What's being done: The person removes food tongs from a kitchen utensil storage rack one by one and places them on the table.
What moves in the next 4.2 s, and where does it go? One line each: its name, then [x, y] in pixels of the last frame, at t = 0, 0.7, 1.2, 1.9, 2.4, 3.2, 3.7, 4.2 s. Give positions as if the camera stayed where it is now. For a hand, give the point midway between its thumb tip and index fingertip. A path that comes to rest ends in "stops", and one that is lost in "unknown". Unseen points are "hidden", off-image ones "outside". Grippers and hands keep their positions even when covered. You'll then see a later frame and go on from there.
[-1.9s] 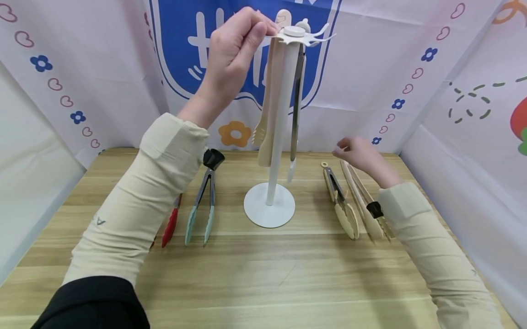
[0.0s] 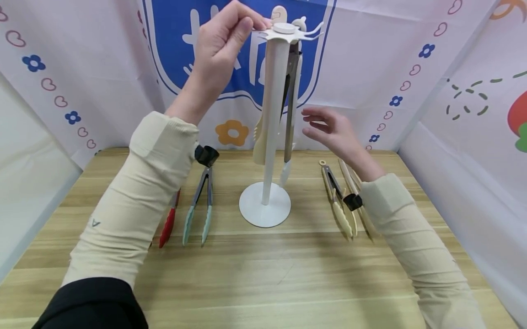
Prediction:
steel tongs with white tips: [291, 104] [291, 104] [291, 104] [294, 105] [293, 106] [300, 104] [302, 104] [306, 102]
left hand: [250, 27] [256, 31] [260, 31] [264, 36] [263, 36] [266, 39] stops
right hand: [296, 121] [284, 113] [277, 116] [285, 120] [283, 120] [288, 114] [290, 112] [294, 108]

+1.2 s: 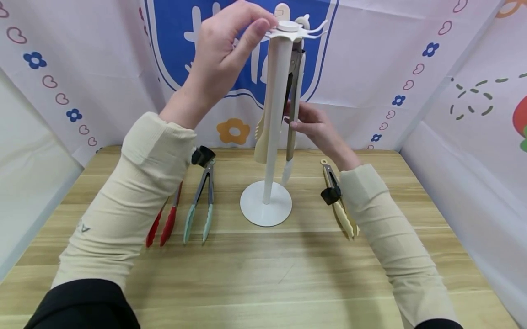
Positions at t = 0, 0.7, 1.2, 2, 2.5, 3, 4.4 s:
steel tongs with white tips: [294, 103] [297, 104] [296, 105] [302, 103] [304, 102] [309, 101] [352, 105]
right hand: [279, 115] [287, 119] [285, 119] [290, 113] [292, 111] [296, 107] [340, 96]

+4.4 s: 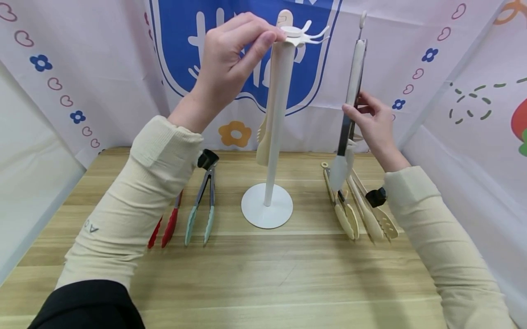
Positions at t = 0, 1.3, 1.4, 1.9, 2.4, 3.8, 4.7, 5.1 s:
steel tongs with white tips: [352, 108] [385, 131] [388, 133] [395, 148] [398, 163] [398, 197] [396, 209] [392, 211]
right hand: [340, 100] [375, 115] [376, 117] [381, 130] [383, 144] [381, 181] [378, 192] [374, 198]

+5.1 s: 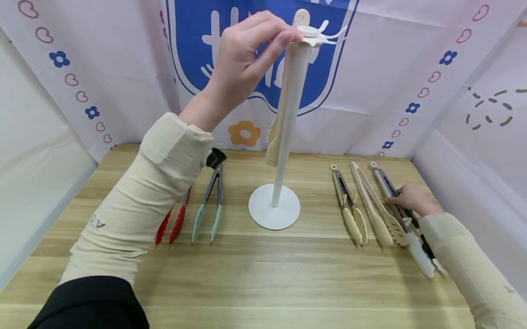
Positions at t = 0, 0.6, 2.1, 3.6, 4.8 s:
steel tongs with white tips: [404, 217] [405, 217] [403, 242] stops
beige plastic serving tongs: [281, 97] [281, 97] [281, 97] [281, 97] [306, 95]
left hand: [285, 41] [286, 41] [283, 38] [294, 48] [274, 41]
right hand: [385, 202] [384, 202] [353, 138] [314, 96] [290, 93]

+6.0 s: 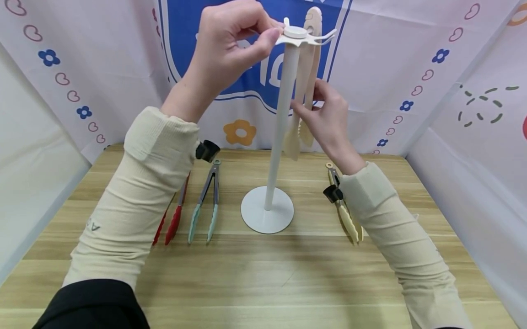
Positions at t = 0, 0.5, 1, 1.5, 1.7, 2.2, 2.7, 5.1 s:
beige plastic serving tongs: [306, 86] [309, 79] [321, 81] [341, 97] [348, 103] [368, 114] [387, 120] hidden
right hand: [291, 92] [294, 87] [306, 88] [326, 100] [333, 106] [353, 115] [374, 118] unknown

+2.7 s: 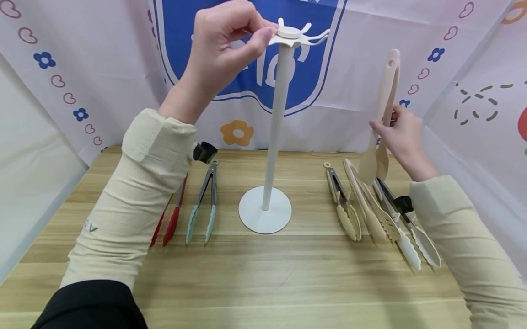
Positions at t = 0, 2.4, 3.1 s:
beige plastic serving tongs: [383, 119] hidden [426, 185]

